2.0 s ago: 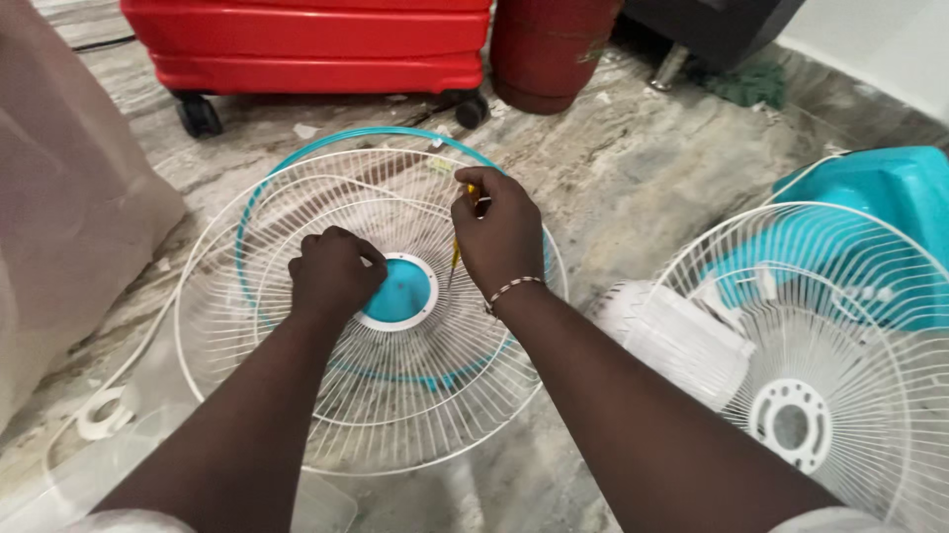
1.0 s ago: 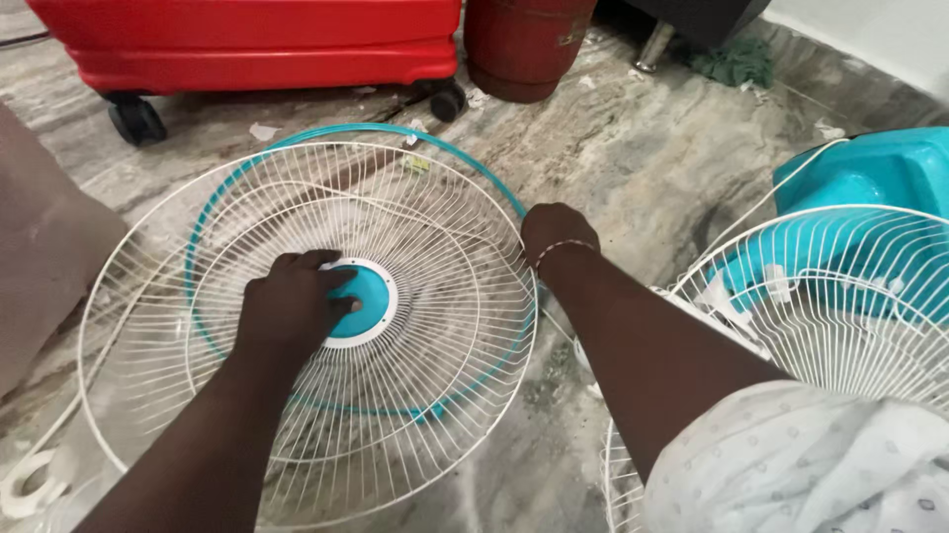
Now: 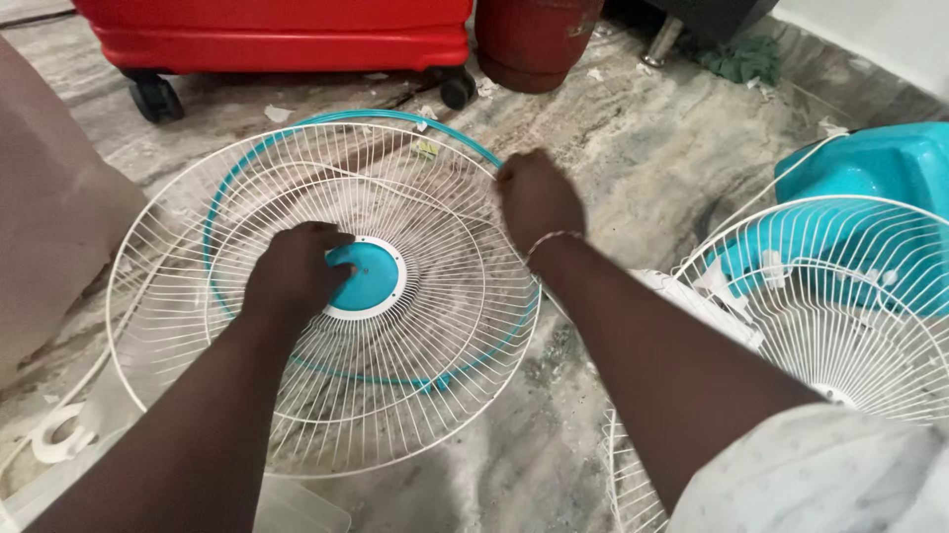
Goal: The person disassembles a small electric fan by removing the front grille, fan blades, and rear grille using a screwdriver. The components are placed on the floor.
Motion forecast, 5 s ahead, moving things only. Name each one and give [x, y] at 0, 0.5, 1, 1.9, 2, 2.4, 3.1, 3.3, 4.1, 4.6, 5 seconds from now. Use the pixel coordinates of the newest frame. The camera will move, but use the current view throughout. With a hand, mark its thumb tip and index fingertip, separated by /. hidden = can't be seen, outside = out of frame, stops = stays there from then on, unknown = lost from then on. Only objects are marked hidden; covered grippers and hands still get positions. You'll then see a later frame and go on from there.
yellow-handled screwdriver: hidden hidden hidden hidden [452, 275] [686, 331] outside [865, 302] [672, 214] [498, 295] [520, 317]
white front grille with thin centre ring: [335, 289] [346, 290] [332, 287] [307, 270] [306, 273] [315, 284] stops
white rear grille with perforated hub: [823, 370] [823, 370] [823, 370] [823, 370] [823, 370] [823, 370] [928, 488] [913, 320] [246, 232] [291, 239] [295, 266]
left hand: [352, 274]/[351, 240] [325, 282]/[297, 262] [324, 283]/[291, 269] [293, 260]/[282, 257] [318, 265]/[308, 264] [625, 361]/[548, 344] [616, 350]/[617, 339] [509, 305]/[518, 288] [95, 371]/[115, 333] [149, 386]/[156, 353] [130, 400]/[46, 396]
right hand: [508, 186]/[500, 195] [374, 272]/[367, 271] [402, 265]/[397, 260] [417, 253]/[402, 242] [433, 266]/[417, 251] [661, 320]/[638, 286] outside/[943, 241] [823, 279]/[807, 242] [542, 209]/[630, 159] [472, 307]/[485, 312] [496, 329]/[497, 313]

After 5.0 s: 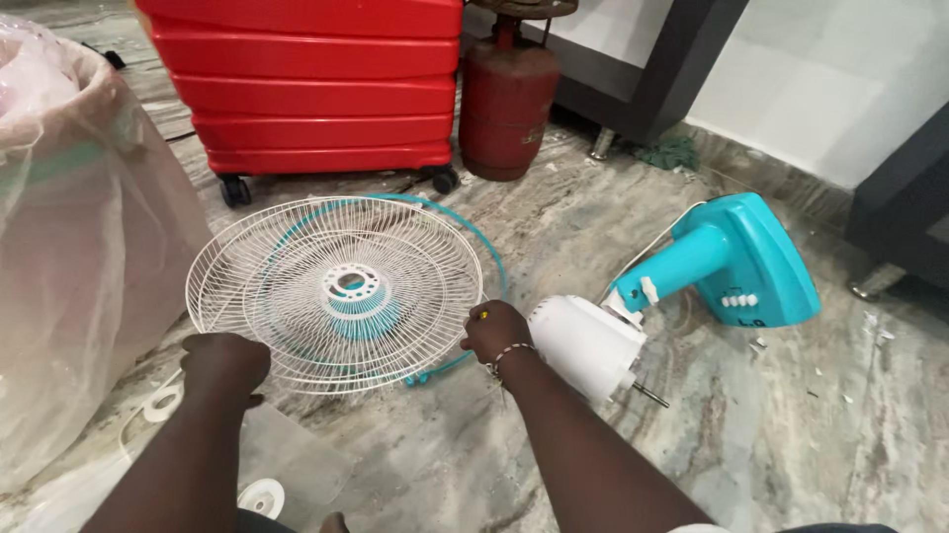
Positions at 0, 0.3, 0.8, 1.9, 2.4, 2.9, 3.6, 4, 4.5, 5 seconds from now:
yellow-handled screwdriver: [483, 317] [546, 324] hidden [677, 317] [619, 287] [612, 283] [629, 271] [618, 261] [602, 267] [603, 250]
teal fan stand with white motor: [664, 274] [664, 274] [666, 267] [638, 269] [609, 252] [605, 247] [620, 246] [641, 251] [634, 255] [624, 261]
left hand: [252, 349]/[205, 348] [304, 314]/[246, 279] [614, 379]/[600, 314] [621, 326]/[573, 305] [560, 291]/[553, 310] [571, 298]/[561, 276] [555, 313]/[556, 288] [555, 302]/[565, 286] [551, 305]/[561, 289] [547, 307]/[556, 294]
right hand: [466, 323]/[469, 316] [533, 331]/[534, 327] [629, 343]/[639, 330] [644, 310]/[658, 320] [598, 272]/[603, 276] [590, 268]/[593, 274] [611, 278]/[624, 258] [619, 237]/[628, 211] [600, 249]/[610, 229] [592, 251]/[605, 225]

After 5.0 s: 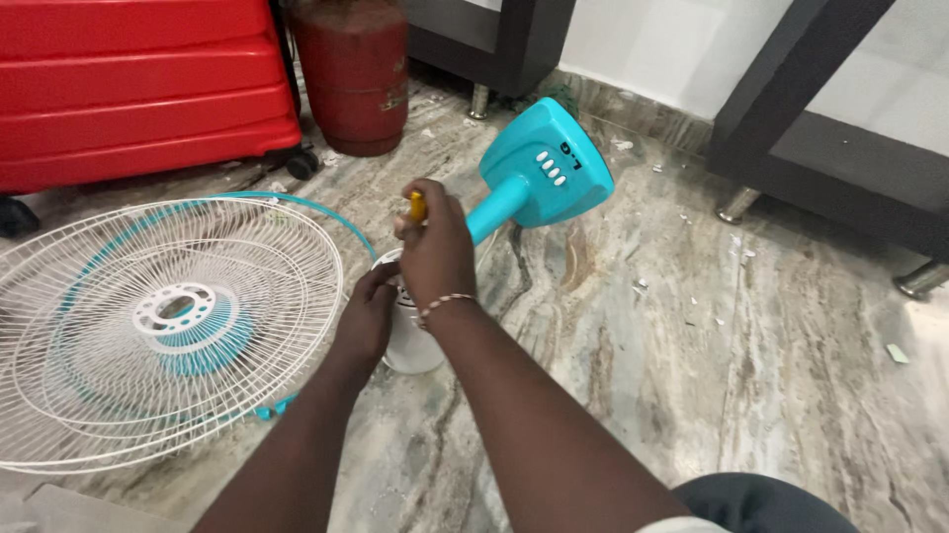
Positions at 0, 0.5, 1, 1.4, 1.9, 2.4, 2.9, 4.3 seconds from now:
yellow-handled screwdriver: [415, 212] [400, 210] [404, 211] [411, 212] [414, 205] [409, 222] [399, 202] [411, 226]
right hand: [404, 215]/[410, 183] [398, 221]/[395, 182] [399, 222]/[395, 188] [399, 221]/[392, 184] [405, 211]/[403, 180] [398, 216]/[413, 182] [386, 209]/[392, 176] [398, 210]/[408, 182]

